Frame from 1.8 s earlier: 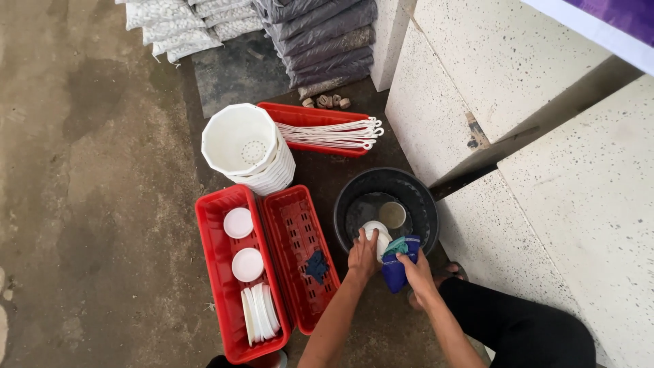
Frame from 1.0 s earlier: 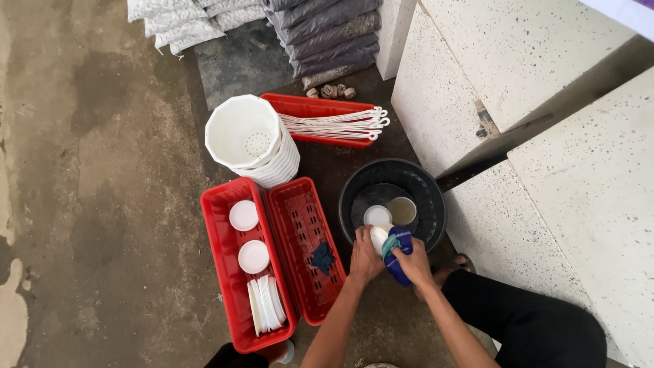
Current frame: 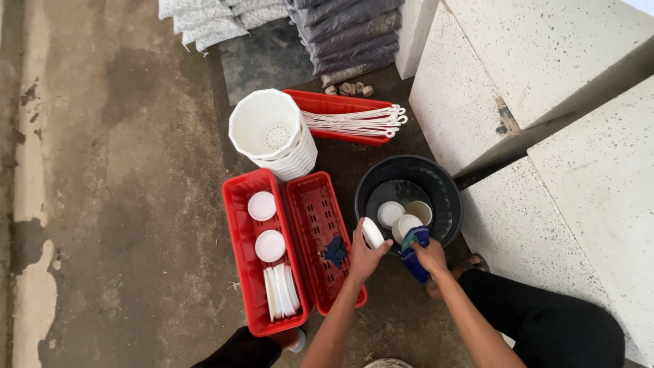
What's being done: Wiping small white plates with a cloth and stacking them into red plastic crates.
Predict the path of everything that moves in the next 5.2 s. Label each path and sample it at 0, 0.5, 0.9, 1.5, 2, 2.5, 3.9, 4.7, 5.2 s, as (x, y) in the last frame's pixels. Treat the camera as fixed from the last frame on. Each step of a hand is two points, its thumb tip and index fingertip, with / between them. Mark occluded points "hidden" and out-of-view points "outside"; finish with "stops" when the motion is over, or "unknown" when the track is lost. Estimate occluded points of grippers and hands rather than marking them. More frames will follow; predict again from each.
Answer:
blue cloth: (414, 254) (389, 261) (359, 308) (368, 282) (366, 305) (371, 295) (350, 302) (357, 294) (351, 309)
white plastic plate: (372, 234) (368, 267) (357, 300) (359, 297) (358, 283) (359, 295) (345, 287) stops
small white saucer: (409, 225) (398, 270) stops
left hand: (394, 242)/(363, 219) (365, 267)/(380, 254) (348, 288)/(360, 278) (348, 282)/(368, 283) (347, 280)/(359, 256) (351, 292)/(363, 265) (325, 288)/(349, 261) (330, 292)/(348, 263) (328, 290)/(343, 261)
right hand: (410, 240)/(417, 240) (394, 264)/(410, 241) (356, 339)/(357, 304) (362, 292)/(372, 278) (347, 312)/(352, 290) (361, 302)/(372, 288) (347, 291)/(358, 288) (364, 316)/(359, 303) (349, 324)/(347, 317)

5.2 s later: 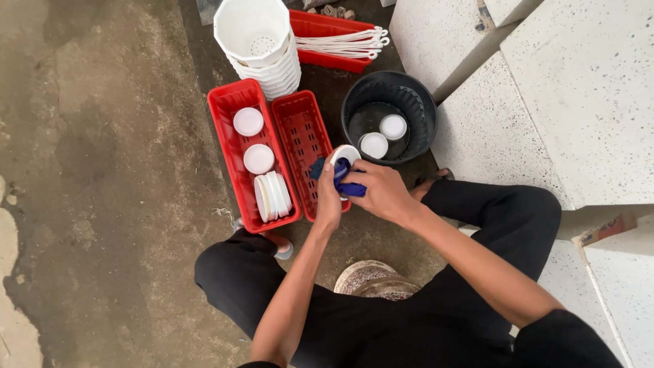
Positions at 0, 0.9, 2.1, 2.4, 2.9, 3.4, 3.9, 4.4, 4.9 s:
blue cloth: (347, 179) (353, 161) (369, 171) (373, 170) (355, 160) (346, 188) (359, 196) (394, 145) (378, 174)
white plastic plate: (344, 166) (350, 176) (353, 168) (344, 166) (337, 165) (341, 162) (338, 164) (340, 164) (356, 180)
left hand: (328, 161)/(339, 143) (335, 160)/(354, 160) (345, 159)/(360, 143) (334, 155)/(349, 138) (330, 155)/(342, 144) (322, 154)/(345, 147) (332, 160)/(337, 144) (321, 149)/(338, 137) (338, 170)/(343, 155)
right hand: (345, 193)/(344, 186) (356, 171)/(352, 161) (349, 164)/(366, 162) (375, 158)/(383, 145) (339, 173)/(340, 155) (329, 175)/(329, 165) (337, 182)/(344, 181) (419, 152)/(417, 144) (364, 179)/(368, 163)

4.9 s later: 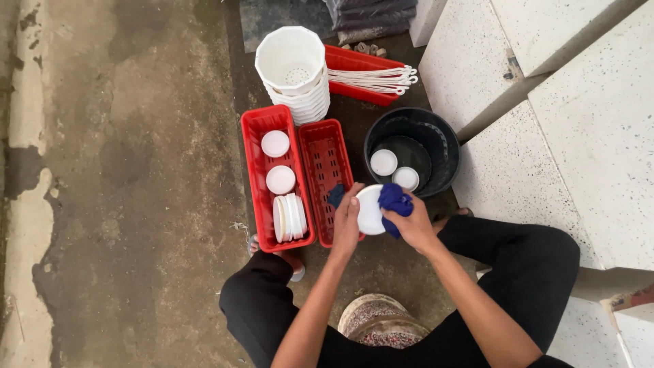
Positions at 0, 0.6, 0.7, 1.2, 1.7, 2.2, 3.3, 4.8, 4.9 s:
blue cloth: (394, 206) (383, 226) (386, 224) (386, 208) (387, 201) (386, 196) (383, 204) (382, 207) (364, 220)
white plastic plate: (372, 210) (364, 208) (376, 211) (367, 224) (370, 220) (371, 222) (357, 212) (364, 217) (355, 203)
left hand: (355, 198)/(362, 184) (367, 202)/(358, 184) (372, 207)/(380, 190) (360, 205)/(384, 206) (365, 203)/(382, 195) (362, 201)/(386, 204) (344, 200)/(367, 190) (359, 205)/(386, 204) (338, 198)/(363, 184)
right hand: (380, 210)/(386, 194) (380, 240)/(382, 215) (375, 243)/(378, 212) (386, 218)/(383, 196) (380, 200)/(384, 192) (380, 190)/(382, 185) (374, 209)/(375, 195) (371, 216)/(378, 198) (353, 242)/(354, 223)

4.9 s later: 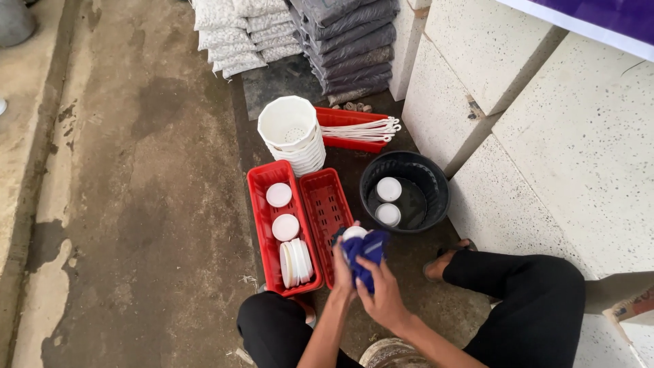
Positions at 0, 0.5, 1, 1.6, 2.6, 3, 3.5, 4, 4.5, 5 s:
blue cloth: (364, 256) (367, 253) (381, 252) (372, 260) (370, 242) (371, 249) (362, 252) (364, 247) (378, 232) (396, 215)
left hand: (338, 237)/(360, 223) (335, 243)/(358, 230) (346, 240)/(363, 225) (348, 238)/(354, 220) (348, 231)/(359, 213) (344, 232)/(358, 216) (329, 235)/(350, 215) (339, 228)/(353, 209) (351, 231)/(365, 215) (333, 219)/(351, 223)
right hand: (356, 277)/(355, 259) (367, 274)/(358, 271) (380, 276)/(371, 249) (371, 270)/(372, 246) (364, 252)/(361, 226) (369, 262)/(361, 240) (356, 273)/(351, 258) (357, 275)/(348, 261) (381, 226)/(367, 214) (406, 210)/(395, 194)

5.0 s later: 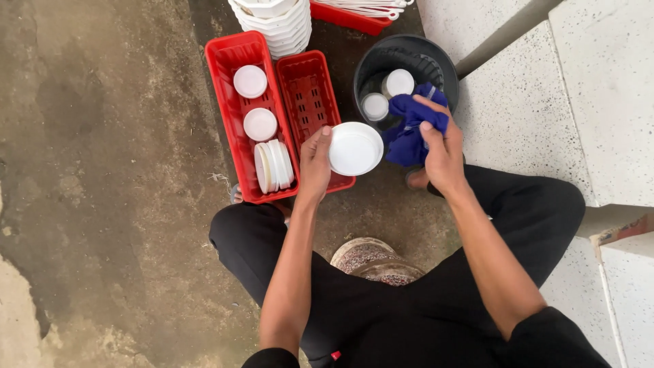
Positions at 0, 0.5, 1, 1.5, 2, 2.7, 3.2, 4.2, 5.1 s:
blue cloth: (412, 127) (379, 164) (382, 157) (393, 153) (393, 164) (396, 177) (397, 176) (400, 183) (402, 178)
white plastic plate: (355, 148) (352, 147) (366, 146) (372, 155) (368, 161) (375, 183) (377, 168) (384, 162) (373, 151)
left hand: (328, 126)/(351, 132) (339, 138)/(352, 140) (361, 146)/(371, 144) (366, 155)/(375, 157) (358, 150)/(361, 171) (378, 164)/(374, 186) (373, 161)/(370, 178) (373, 149)/(372, 170) (345, 136)/(359, 148)
right hand: (427, 122)/(415, 98) (373, 146)/(377, 137) (382, 145)/(378, 136) (393, 143)/(386, 136) (384, 153)/(380, 140) (388, 174)/(386, 161) (391, 164)/(387, 153) (399, 163)/(403, 153) (406, 149)/(399, 143)

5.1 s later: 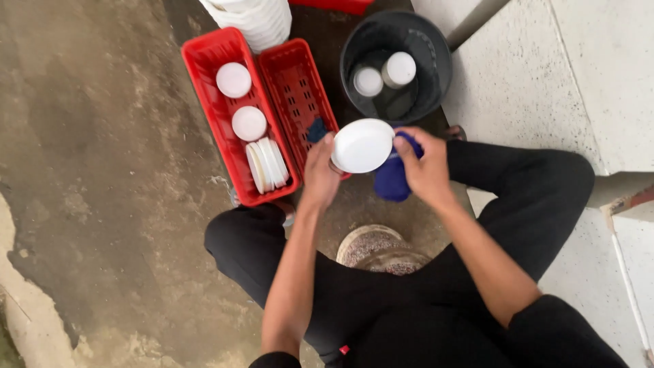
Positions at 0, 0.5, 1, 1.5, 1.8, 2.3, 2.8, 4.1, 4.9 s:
blue cloth: (396, 169) (391, 148) (384, 173) (389, 139) (372, 154) (363, 124) (362, 149) (387, 132) (387, 111)
white plastic plate: (362, 145) (361, 156) (365, 143) (357, 132) (322, 122) (349, 153) (340, 137) (337, 124) (356, 133)
left hand: (332, 132)/(347, 144) (338, 142)/(368, 150) (335, 132)/(360, 126) (327, 128)/(350, 112) (288, 127)/(306, 107) (342, 145)/(362, 132) (325, 139)/(351, 120) (306, 141)/(324, 116) (347, 154)/(362, 148)
right hand: (398, 138)/(391, 132) (388, 127)/(384, 112) (403, 137)/(393, 119) (389, 133)/(396, 108) (384, 140)/(404, 116) (356, 119)/(361, 100) (350, 170)/(347, 150) (411, 130)/(403, 103) (383, 130)/(377, 109)

